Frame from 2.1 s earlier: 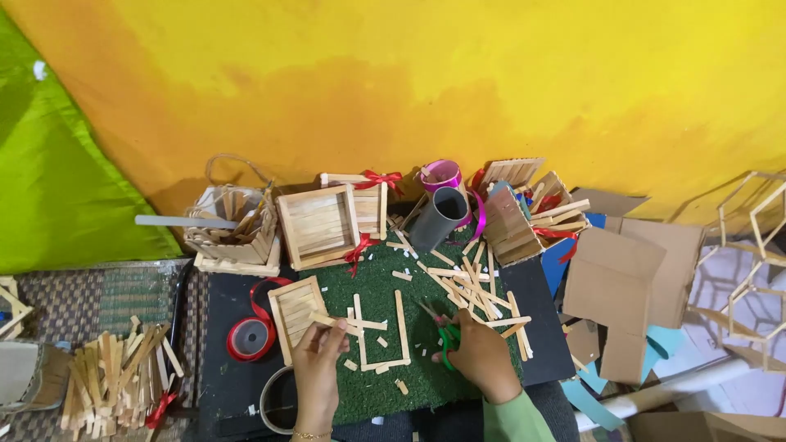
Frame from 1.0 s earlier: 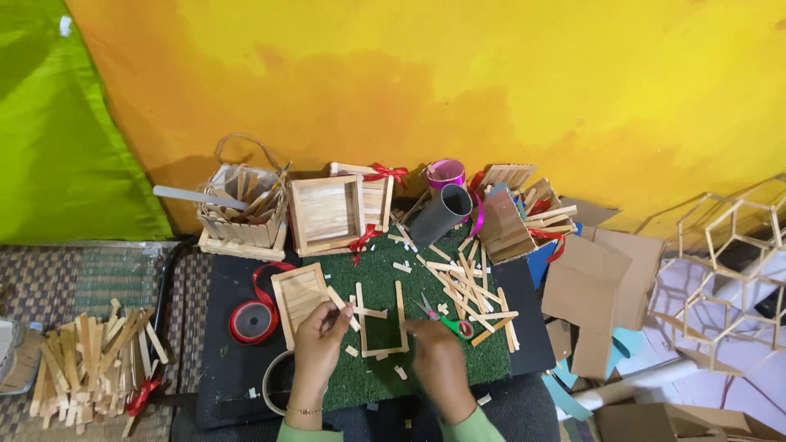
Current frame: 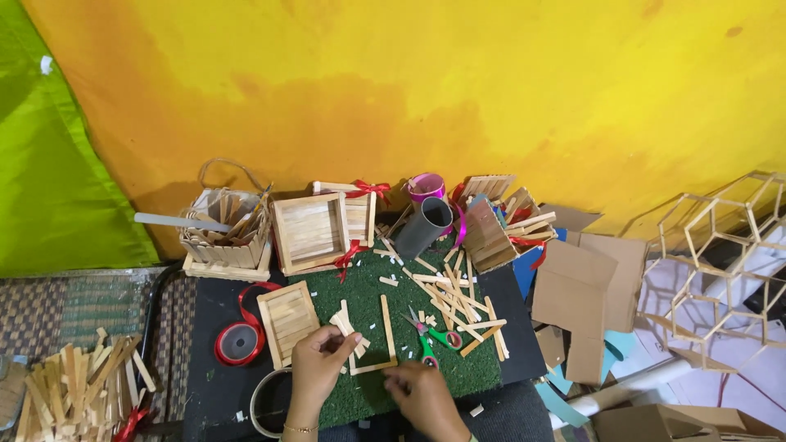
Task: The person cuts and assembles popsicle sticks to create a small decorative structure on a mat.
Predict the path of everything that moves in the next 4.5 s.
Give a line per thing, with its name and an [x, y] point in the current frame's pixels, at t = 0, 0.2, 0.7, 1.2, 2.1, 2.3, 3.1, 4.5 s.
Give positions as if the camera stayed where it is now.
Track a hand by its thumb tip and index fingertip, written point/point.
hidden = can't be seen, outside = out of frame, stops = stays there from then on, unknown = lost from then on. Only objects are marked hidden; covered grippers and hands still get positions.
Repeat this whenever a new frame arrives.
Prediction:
trimmed popsicle stick: [351, 331] [358, 335] [381, 323] [352, 329] [541, 297] [551, 301] [543, 299] [536, 300]
trimmed popsicle stick: [349, 334] [351, 338] [348, 335] [329, 325] [364, 317] stops
left hand: [358, 338]/[352, 341] [364, 343]/[361, 347] [353, 339]/[353, 337] [336, 329]/[313, 315] [335, 334]/[325, 321] [314, 376]/[313, 396] [472, 320]/[468, 316] [439, 283]/[443, 277]
right hand: [392, 387]/[386, 376] [414, 343]/[412, 318] [386, 342]/[383, 328] [367, 352]/[363, 344] [534, 306]/[536, 301] [550, 307]/[550, 298] [542, 310]/[539, 300] [534, 313]/[529, 303]

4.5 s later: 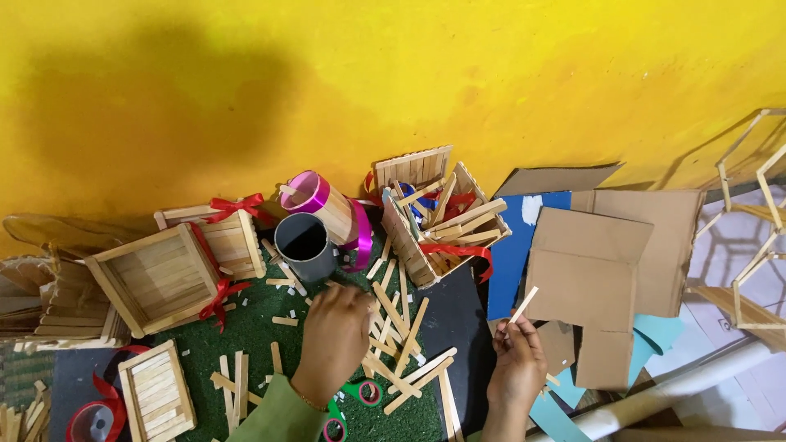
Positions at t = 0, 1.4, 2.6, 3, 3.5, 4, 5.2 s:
trimmed popsicle stick: [521, 309] [520, 309] [517, 308] [455, 333] [431, 326] [483, 311] [435, 326]
wooden popsicle stick: hidden hidden [435, 329] [426, 335] [419, 328] [486, 306] [433, 322]
left hand: [367, 312]/[372, 303] [357, 317]/[371, 317] [404, 319]/[406, 316] [397, 321]/[413, 318] [404, 310]/[411, 301] [421, 319]/[422, 319] [432, 354]/[441, 334]
right hand: [516, 328]/[511, 314] [515, 329]/[511, 315] [513, 328]/[509, 314] [454, 339]/[449, 328] [443, 343]/[437, 331] [484, 330]/[484, 320] [439, 350]/[438, 333]

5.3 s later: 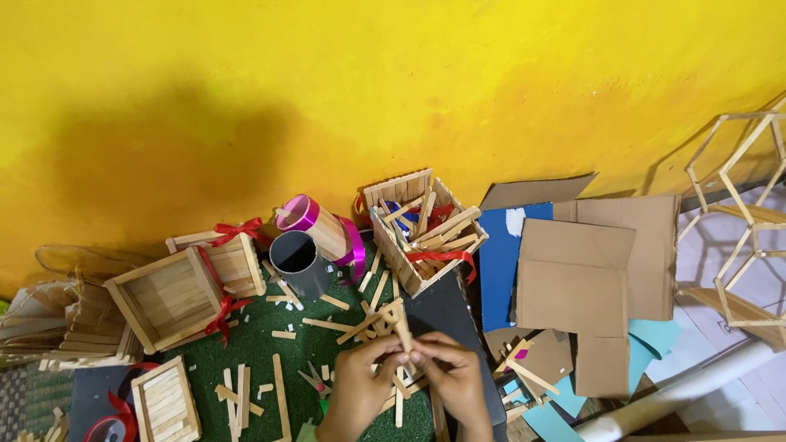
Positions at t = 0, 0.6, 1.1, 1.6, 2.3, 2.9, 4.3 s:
trimmed popsicle stick: [403, 329] [324, 368] [397, 339] [439, 316] [391, 318] [347, 374] outside
wooden popsicle stick: [395, 328] [322, 365] [393, 337] [438, 318] [373, 319] [344, 372] outside
left hand: [405, 361]/[410, 341] [333, 381]/[332, 356] [328, 361]/[320, 336] [344, 331]/[349, 324] [373, 363]/[372, 352] [336, 432]/[349, 414] outside
right hand: [412, 357]/[408, 344] [342, 401]/[335, 383] [399, 360]/[395, 343] [436, 349]/[436, 331] [389, 353]/[390, 336] [356, 407]/[355, 394] outside/[284, 439]

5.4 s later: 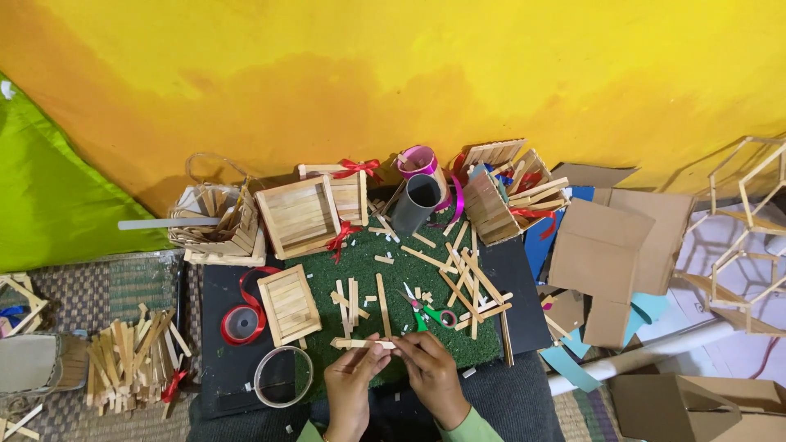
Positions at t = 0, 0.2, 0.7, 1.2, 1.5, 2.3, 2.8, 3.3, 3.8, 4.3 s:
green-handled scissors: [424, 312] [424, 312] [423, 321] [427, 340] [416, 367] [420, 364] stops
trimmed popsicle stick: [367, 344] [368, 340] [361, 336] [371, 321] [371, 314] [381, 324] stops
wooden popsicle stick: [364, 344] [365, 340] [360, 336] [369, 321] [371, 314] [384, 324] stops
left hand: [376, 349]/[380, 340] [369, 344]/[371, 336] [360, 338]/[365, 334] [367, 322]/[373, 321] [368, 315]/[374, 315] [383, 325]/[389, 322] stops
right hand: [399, 354]/[393, 338] [404, 345]/[406, 320] [429, 342]/[435, 318] [418, 355]/[418, 331] [405, 384]/[404, 352] [409, 378]/[409, 349] [410, 378]/[413, 348] [411, 376]/[406, 362] [409, 378]/[412, 349] [409, 375]/[408, 349]

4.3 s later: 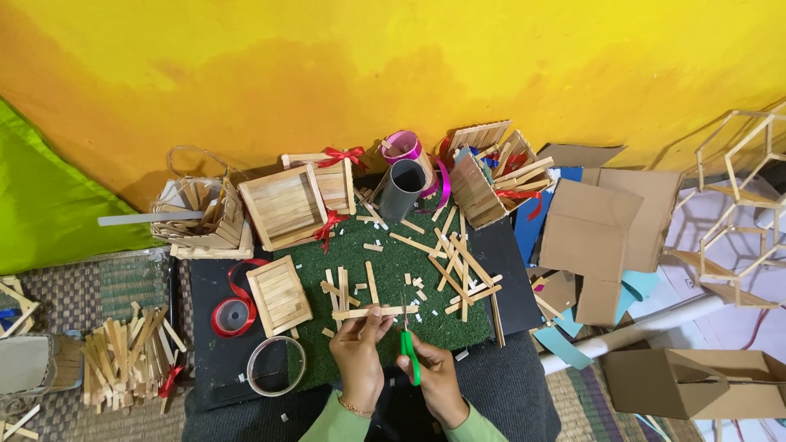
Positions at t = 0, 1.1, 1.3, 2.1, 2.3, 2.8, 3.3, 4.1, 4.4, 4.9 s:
green-handled scissors: [408, 344] [404, 340] [407, 340] [431, 324] [428, 323] [419, 331] [416, 334] [436, 315] [433, 316] [454, 312]
trimmed popsicle stick: [371, 312] [368, 311] [364, 310] [391, 319] [389, 320] [385, 316] [394, 310] [386, 318] [409, 333] [414, 328]
wooden popsicle stick: [375, 312] [370, 311] [363, 310] [388, 317] [386, 318] [382, 315] [393, 309] [386, 315] [409, 333] [413, 330]
left hand: [375, 313]/[379, 313] [372, 311]/[376, 311] [370, 311]/[373, 307] [387, 320]/[387, 300] [384, 320]/[385, 305] [384, 320]/[384, 303] [401, 325]/[399, 306] [386, 330]/[386, 313] [395, 351]/[407, 347] [419, 365]/[400, 310]
right hand: [398, 361]/[398, 336] [392, 360]/[394, 337] [397, 357]/[397, 336] [416, 342]/[418, 313] [411, 342]/[418, 313] [406, 348]/[421, 312] [410, 342]/[421, 314] [449, 332]/[415, 315] [414, 329]/[421, 301] [440, 316]/[440, 298]

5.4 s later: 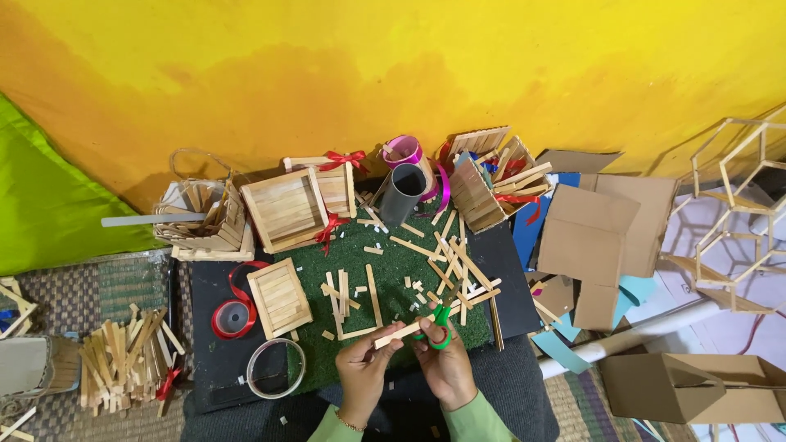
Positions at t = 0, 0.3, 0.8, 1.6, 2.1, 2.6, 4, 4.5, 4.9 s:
green-handled scissors: [442, 319] [440, 319] [445, 324] [463, 343] [465, 343] [446, 341] [409, 361] stops
trimmed popsicle stick: [402, 333] [396, 331] [396, 331] [405, 343] [408, 338] [395, 334] [376, 325] stops
wooden popsicle stick: [399, 334] [393, 333] [391, 332] [400, 342] [403, 338] [393, 334] [381, 325] stops
left hand: [400, 344]/[395, 326] [395, 342]/[390, 325] [383, 340]/[381, 325] [389, 348]/[387, 331] [386, 341]/[388, 315] [396, 338]/[400, 335] [382, 326]/[383, 320] stops
right hand: [429, 323]/[429, 305] [427, 324]/[428, 301] [416, 344]/[432, 306] [423, 354]/[444, 327] [426, 351]/[448, 326] [417, 349]/[436, 319] [391, 382]/[397, 380] [393, 380]/[388, 353] [391, 382]/[392, 349]

